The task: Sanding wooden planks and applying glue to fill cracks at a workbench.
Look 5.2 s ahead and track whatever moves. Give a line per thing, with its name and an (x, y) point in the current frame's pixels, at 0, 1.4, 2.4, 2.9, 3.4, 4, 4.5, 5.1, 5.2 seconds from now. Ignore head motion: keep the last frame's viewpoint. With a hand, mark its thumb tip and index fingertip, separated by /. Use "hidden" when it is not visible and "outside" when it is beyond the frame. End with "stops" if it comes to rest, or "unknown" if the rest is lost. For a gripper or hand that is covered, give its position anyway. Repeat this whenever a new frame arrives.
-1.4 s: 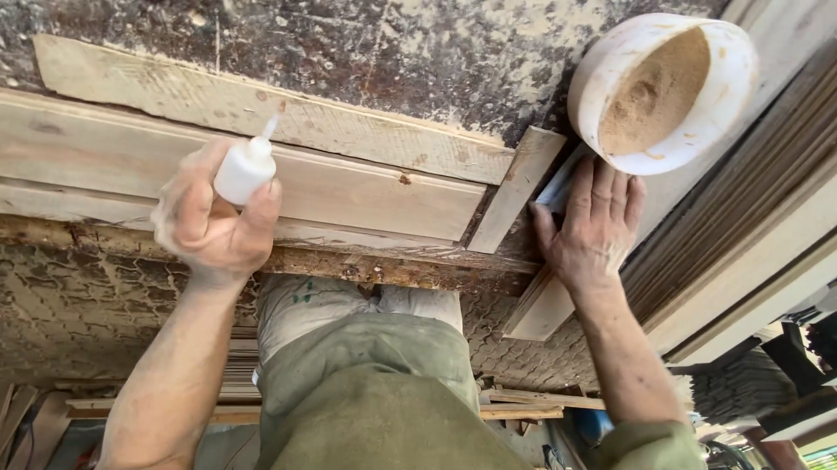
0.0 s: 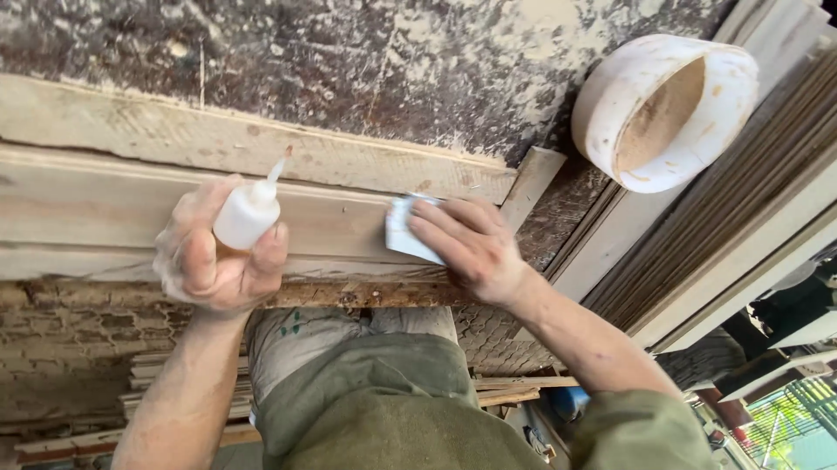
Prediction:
small white glue bottle: (247, 214) (345, 247) outside outside outside outside outside outside outside
folded light blue sandpaper: (413, 227) (475, 241) (204, 253) (174, 247) (174, 247) (174, 247) (174, 247) (152, 247) (203, 227)
left hand: (279, 226)/(206, 232) (364, 250)/(329, 271) outside outside outside outside outside outside outside
right hand: (428, 237)/(408, 225) (468, 266)/(464, 235) (272, 256)/(246, 217) (435, 177)/(371, 155) outside outside outside (201, 266)/(150, 220) (238, 255)/(217, 207)

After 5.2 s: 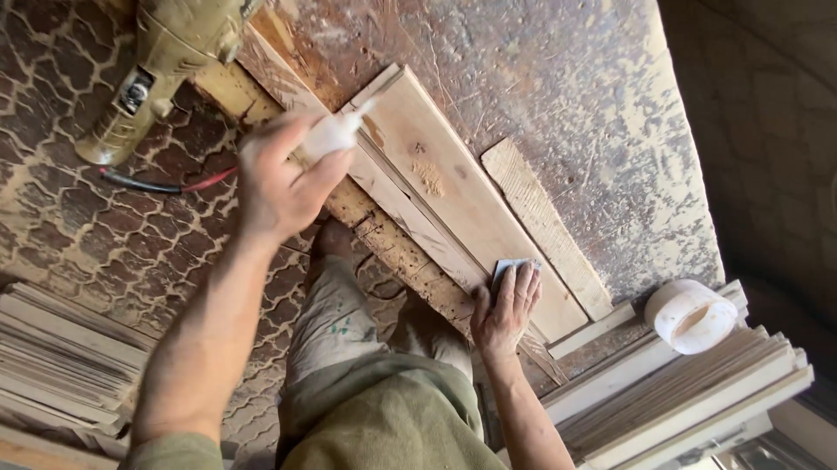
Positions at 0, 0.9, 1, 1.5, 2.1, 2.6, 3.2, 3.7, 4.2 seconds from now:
small white glue bottle: (331, 136) (338, 65) (339, 68) (366, 75) (351, 80) (330, 77) (331, 83) (309, 100) (316, 148)
folded light blue sandpaper: (514, 273) (424, 181) (383, 129) (373, 149) (369, 159) (346, 160) (418, 148) (401, 211) (540, 213)
left hand: (346, 141)/(338, 134) (346, 87)/(337, 76) (345, 88)/(345, 67) (375, 91)/(344, 96) (356, 95)/(325, 99) (339, 95)/(295, 86) (349, 101)/(304, 100) (328, 104)/(317, 93) (323, 156)/(312, 157)
right hand: (478, 287)/(510, 264) (371, 240)/(423, 179) (328, 204)/(373, 131) (336, 232)/(363, 148) (338, 242)/(351, 160) (338, 194)/(330, 141) (341, 183)/(320, 139) (361, 259)/(340, 238) (510, 236)/(505, 211)

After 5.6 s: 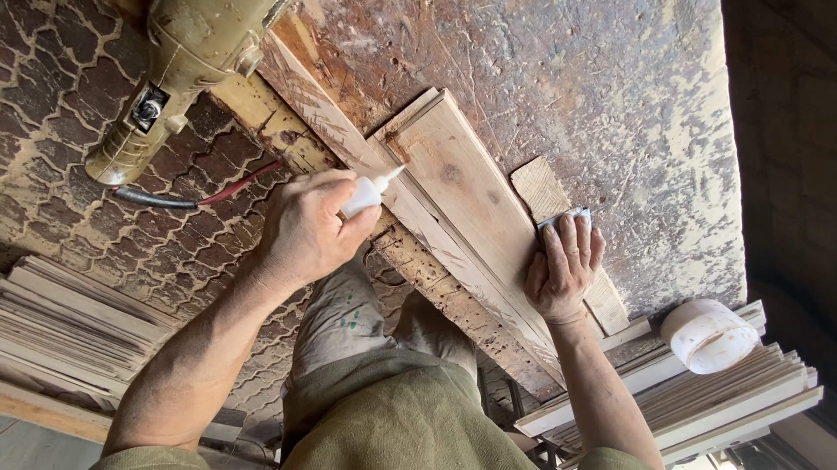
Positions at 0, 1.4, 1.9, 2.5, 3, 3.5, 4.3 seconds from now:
small white glue bottle: (362, 196) (446, 279) (536, 437) (595, 409) stops
folded light blue sandpaper: (566, 221) (669, 339) stops
olive electric disc sander: (186, 59) (186, 59) (186, 59) (186, 59) (332, 53) (281, 261) (358, 313)
left hand: (369, 203)/(356, 209) (442, 271)/(432, 271) (509, 407)/(529, 405) (384, 321)/(381, 332) (387, 145)/(421, 27) outside (443, 446)/(405, 411)
right hand: (536, 253)/(543, 224) (576, 341)/(604, 335) (509, 419)/(512, 409) (577, 393)/(599, 406) (449, 394)/(474, 369) (270, 411)/(317, 364) (386, 420)/(422, 381)

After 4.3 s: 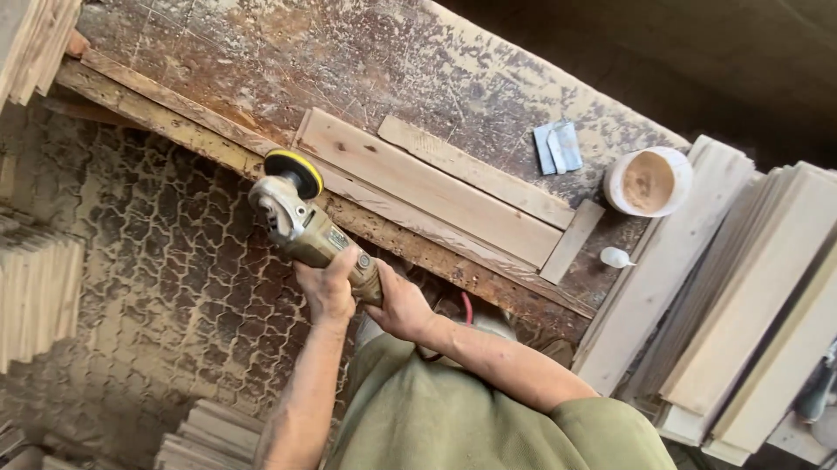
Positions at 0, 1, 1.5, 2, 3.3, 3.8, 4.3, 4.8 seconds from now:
olive electric disc sander: (320, 242) (424, 235) (441, 240) (453, 257) (488, 279) (316, 176) (349, 209) (320, 212)
left hand: (365, 245)/(332, 235) (429, 259)/(405, 221) (447, 267)/(421, 226) (445, 282)/(432, 250) (474, 303)/(464, 265) (332, 203)/(300, 174) (350, 234)/(330, 204) (326, 237)/(306, 211)
right hand: (368, 310)/(374, 259) (505, 292)/(545, 273) (504, 294)/(547, 270) (509, 296)/(562, 275) (499, 295)/(559, 256) (507, 291)/(565, 261) (512, 291)/(569, 257) (516, 296)/(572, 258)

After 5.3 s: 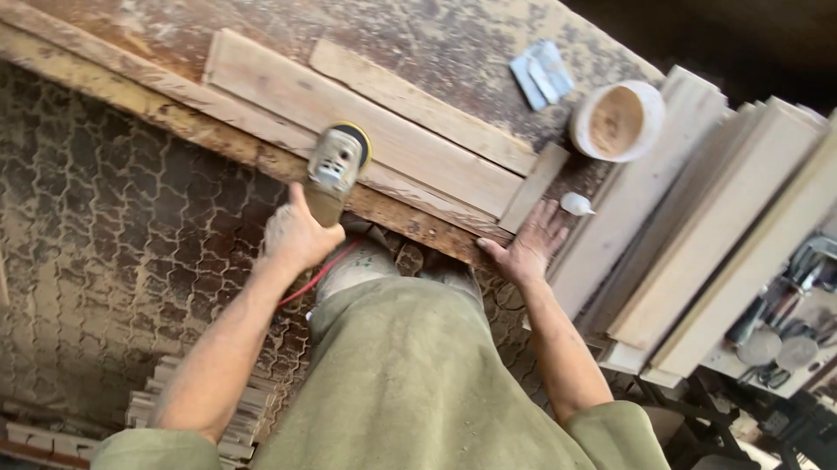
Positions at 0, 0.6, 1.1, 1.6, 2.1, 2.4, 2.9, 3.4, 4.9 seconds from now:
wide pale wooden plank with knots: (373, 131) (373, 131) (373, 131) (373, 131) (373, 131) (373, 131) (371, 137) (314, 127) (306, 68)
olive electric disc sander: (324, 198) (400, 220) (398, 220) (282, 145) (426, 221) (247, 177) (140, 267) (153, 280) (155, 215)
left hand: (338, 225)/(304, 193) (401, 250)/(374, 213) (394, 251)/(377, 220) (309, 176)/(263, 143) (418, 251)/(403, 216) (267, 198)/(237, 181) (167, 270)/(147, 263) (185, 276)/(145, 283) (169, 225)/(133, 218)
right hand: (481, 247)/(539, 201) (493, 246)/(539, 202) (484, 240)/(526, 196) (491, 244)/(535, 201) (485, 241)/(526, 190) (434, 202)/(447, 163) (288, 115)/(315, 96) (205, 122)/(232, 122) (231, 109)/(225, 68)

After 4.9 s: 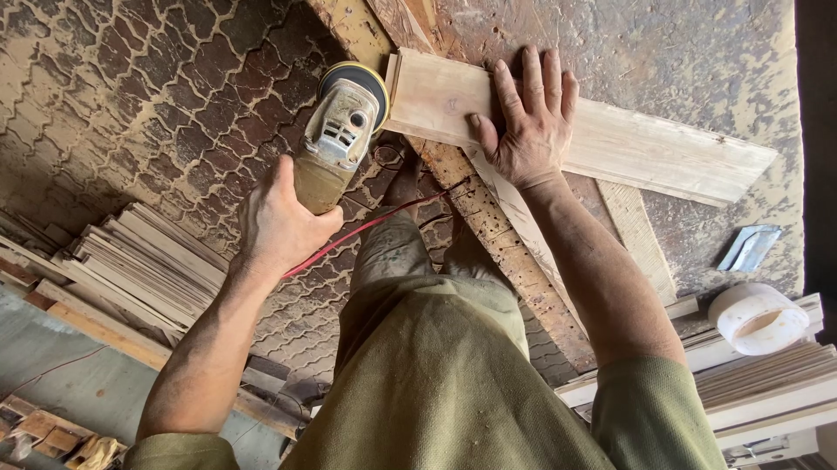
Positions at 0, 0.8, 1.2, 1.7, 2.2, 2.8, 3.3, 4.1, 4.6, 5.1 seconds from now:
wide pale wooden plank with knots: (575, 133) (579, 132) (578, 130) (596, 127) (612, 126) (610, 129) (604, 132) (591, 135) stops
olive electric disc sander: (320, 180) (319, 182) (321, 196) (336, 202) (353, 189) (368, 187) (330, 174) (340, 182) (339, 186) (336, 188)
left hand: (332, 205)/(294, 167) (330, 209)/(296, 175) (331, 217)/(290, 177) (330, 219)/(354, 190) (349, 204)/(369, 183) (367, 207)/(379, 178) (356, 204)/(322, 160) (359, 210)/(325, 176) stops
right hand: (471, 116)/(498, 60) (470, 113)/(496, 59) (470, 114)/(495, 58) (479, 107)/(505, 53) (484, 102)/(507, 49) (486, 102)/(510, 54) (487, 107)/(510, 58) stops

